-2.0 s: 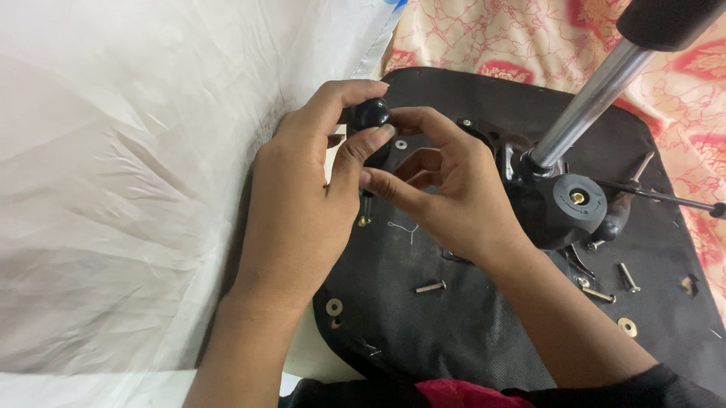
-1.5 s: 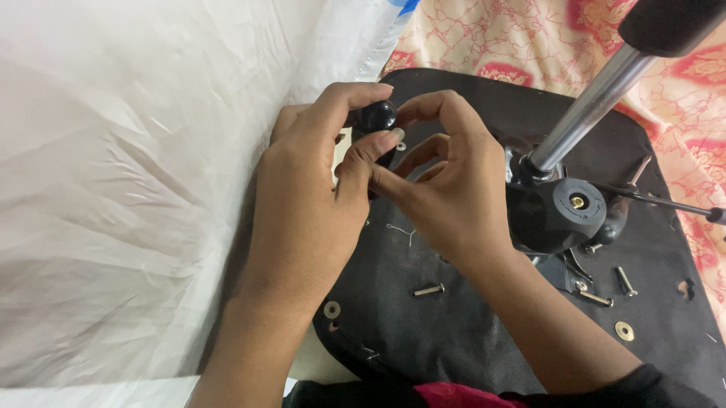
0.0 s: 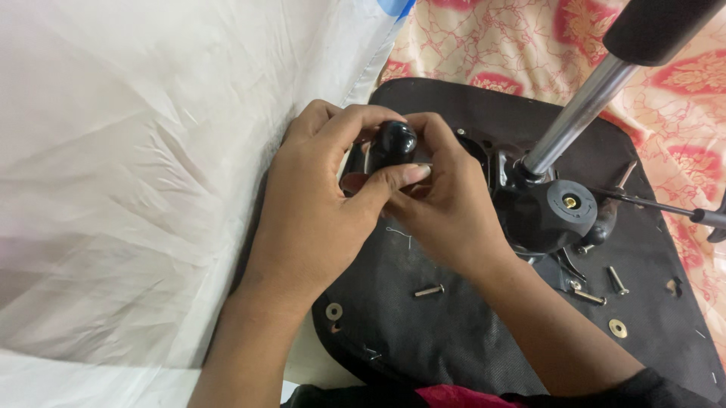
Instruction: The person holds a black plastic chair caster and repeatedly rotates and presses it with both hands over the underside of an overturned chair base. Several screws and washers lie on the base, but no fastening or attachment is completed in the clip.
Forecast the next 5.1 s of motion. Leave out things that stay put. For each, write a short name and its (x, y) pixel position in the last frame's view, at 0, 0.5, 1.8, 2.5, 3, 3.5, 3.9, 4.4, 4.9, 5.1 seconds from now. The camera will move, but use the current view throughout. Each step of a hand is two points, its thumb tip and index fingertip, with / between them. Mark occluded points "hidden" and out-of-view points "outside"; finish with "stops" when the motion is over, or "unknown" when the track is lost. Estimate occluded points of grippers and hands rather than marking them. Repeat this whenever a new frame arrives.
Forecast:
screwdriver with glossy black rounded handle: (392, 146) (389, 153) (383, 159) (390, 164) (403, 167) (396, 161) (395, 174) (404, 157) (389, 168) (392, 161)
left hand: (422, 170)/(402, 128) (425, 177)/(405, 118) (412, 171)/(414, 121) (434, 183)/(413, 152) (435, 181)/(397, 142) (420, 180)/(416, 127) (440, 199)/(395, 152) (424, 179)/(417, 128) (436, 188)/(410, 149) (436, 179)/(420, 132)
right hand: (366, 182)/(386, 136) (395, 196)/(395, 142) (390, 210)/(390, 136) (399, 197)/(404, 160) (389, 195)/(415, 143) (399, 200)/(397, 136) (393, 205)/(402, 156) (401, 197)/(399, 151) (393, 204)/(398, 155) (403, 206)/(400, 152)

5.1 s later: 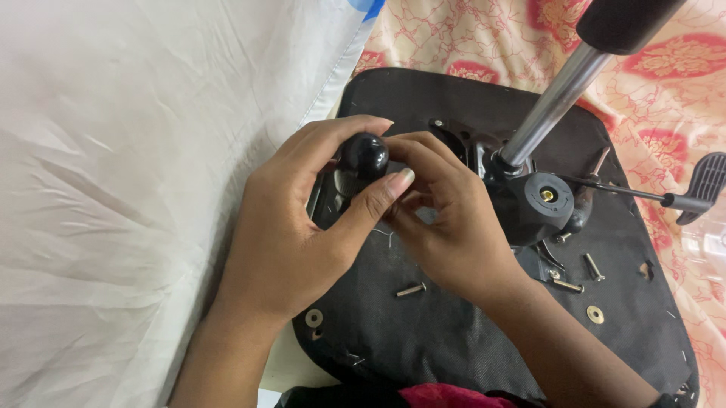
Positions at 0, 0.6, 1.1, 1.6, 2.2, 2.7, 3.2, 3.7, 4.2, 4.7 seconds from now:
screwdriver with glossy black rounded handle: (362, 160) (357, 156) (366, 165) (376, 174) (372, 180) (359, 178) (366, 168) (361, 171) (369, 162) (370, 169)
left hand: (406, 179)/(388, 127) (391, 170)/(353, 140) (398, 182)/(386, 134) (412, 200)/(368, 152) (392, 207)/(386, 162) (402, 203)/(356, 156) (391, 190)/(374, 150) (406, 186)/(371, 147) (402, 186)/(365, 146) (394, 190)/(388, 138)
right hand: (378, 206)/(372, 148) (366, 214)/(377, 153) (372, 205)/(379, 157) (363, 206)/(375, 151) (362, 219)/(364, 183) (365, 213)/(374, 167) (360, 221)/(371, 183) (364, 209)/(380, 168) (362, 203)/(384, 149) (362, 206)/(376, 164)

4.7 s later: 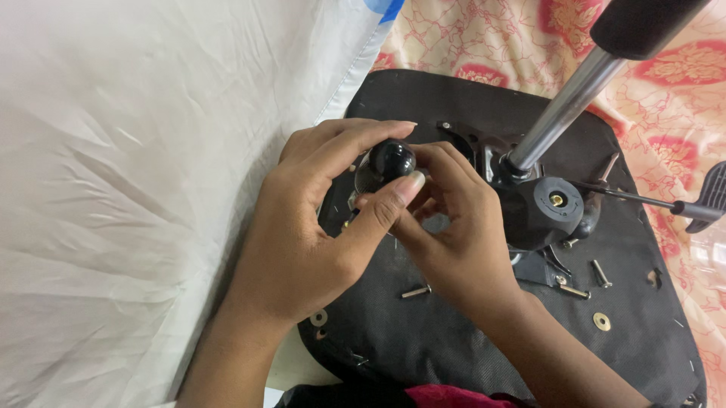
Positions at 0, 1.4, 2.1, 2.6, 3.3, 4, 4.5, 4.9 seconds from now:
screwdriver with glossy black rounded handle: (388, 165) (383, 172) (391, 175) (374, 177) (389, 183) (392, 172) (386, 168) (381, 179)
left hand: (416, 188)/(409, 135) (418, 194)/(389, 139) (422, 203)/(396, 149) (422, 195)/(388, 148) (426, 210)/(377, 159) (417, 202)/(383, 149) (421, 197)/(407, 134) (432, 215)/(381, 143)
right hand: (377, 203)/(392, 162) (367, 205)/(400, 160) (371, 231)/(380, 157) (377, 210)/(391, 167) (370, 215)/(396, 161) (371, 222)/(394, 153) (381, 222)/(376, 158) (365, 222)/(384, 170)

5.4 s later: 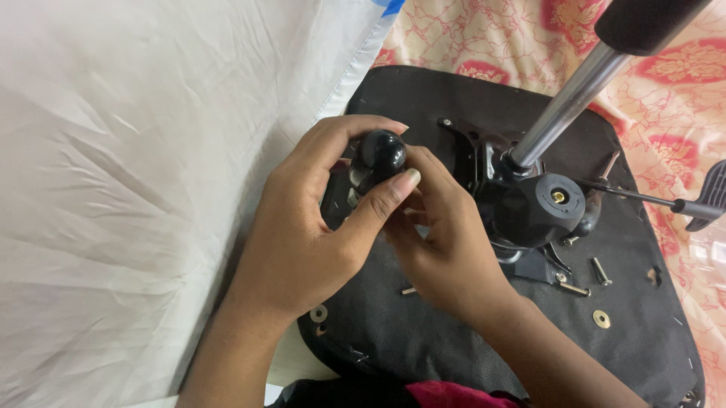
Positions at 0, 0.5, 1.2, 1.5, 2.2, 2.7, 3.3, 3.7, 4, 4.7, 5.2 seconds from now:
screwdriver with glossy black rounded handle: (379, 159) (374, 184) (388, 172) (377, 172) (386, 167) (384, 163) (382, 161) (389, 173) (386, 162) (387, 170) (382, 159)
left hand: (409, 178)/(400, 136) (424, 208)/(386, 157) (427, 199)/(388, 153) (422, 199)/(389, 147) (423, 198)/(380, 146) (416, 190)/(390, 126) (411, 188)/(397, 129) (425, 207)/(390, 149) (422, 201)/(394, 145) (416, 206)/(374, 136) (407, 188)/(393, 131)
right hand: (381, 221)/(374, 158) (367, 226)/(370, 159) (367, 219)/(375, 151) (372, 215)/(395, 161) (376, 206)/(400, 159) (375, 216)/(387, 141) (396, 216)/(381, 148) (371, 205)/(399, 160) (384, 213)/(383, 160) (374, 209)/(397, 163) (384, 220)/(379, 145)

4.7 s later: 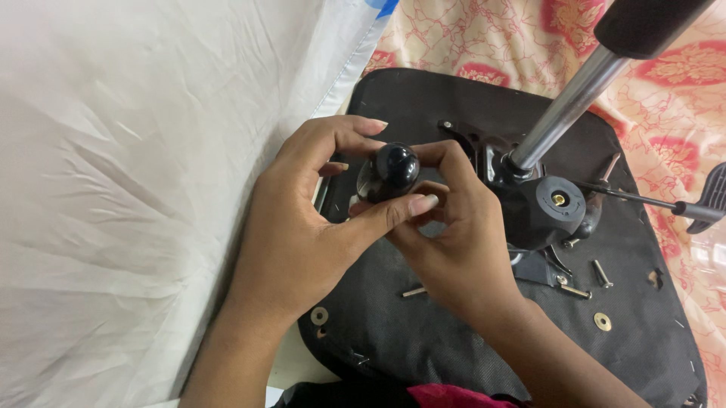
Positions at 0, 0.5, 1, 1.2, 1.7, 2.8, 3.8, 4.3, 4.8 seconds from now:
screwdriver with glossy black rounded handle: (390, 171) (384, 160) (386, 170) (376, 163) (389, 158) (404, 144) (397, 135) (390, 130) (388, 142)
left hand: (419, 207)/(377, 137) (410, 189)/(396, 132) (425, 203)/(376, 128) (419, 193)/(390, 143) (422, 190)/(386, 136) (414, 179)/(389, 130) (408, 155)/(391, 128) (415, 162)/(394, 106) (421, 182)/(381, 133)
right hand: (376, 210)/(400, 164) (387, 221)/(382, 146) (378, 209)/(401, 162) (386, 207)/(388, 152) (384, 197)/(410, 153) (385, 188)/(415, 134) (376, 196)/(393, 126) (390, 180)/(390, 130) (378, 185)/(404, 143)

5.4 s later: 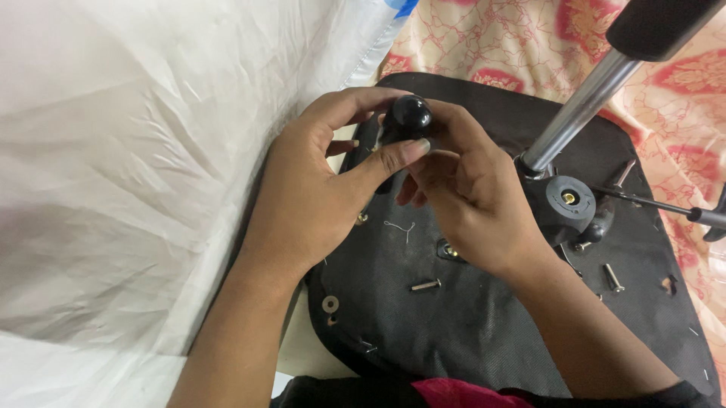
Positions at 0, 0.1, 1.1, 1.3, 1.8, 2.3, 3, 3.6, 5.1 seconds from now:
screwdriver with glossy black rounded handle: (404, 122) (408, 126) (394, 140) (390, 134) (390, 137) (392, 125) (388, 132) (400, 136) (401, 122)
left hand: (424, 148)/(410, 105) (425, 156)/(399, 115) (436, 167)/(397, 118) (421, 158)/(407, 125) (431, 158)/(392, 123) (415, 144)/(399, 105) (415, 151)/(408, 109) (428, 161)/(393, 120) (421, 143)/(403, 109)
right hand: (412, 163)/(405, 114) (405, 170)/(404, 115) (393, 178)/(417, 128) (396, 177)/(402, 127) (387, 178)/(413, 130) (403, 171)/(397, 114) (403, 187)/(395, 120) (393, 168)/(425, 115) (397, 165)/(401, 120)

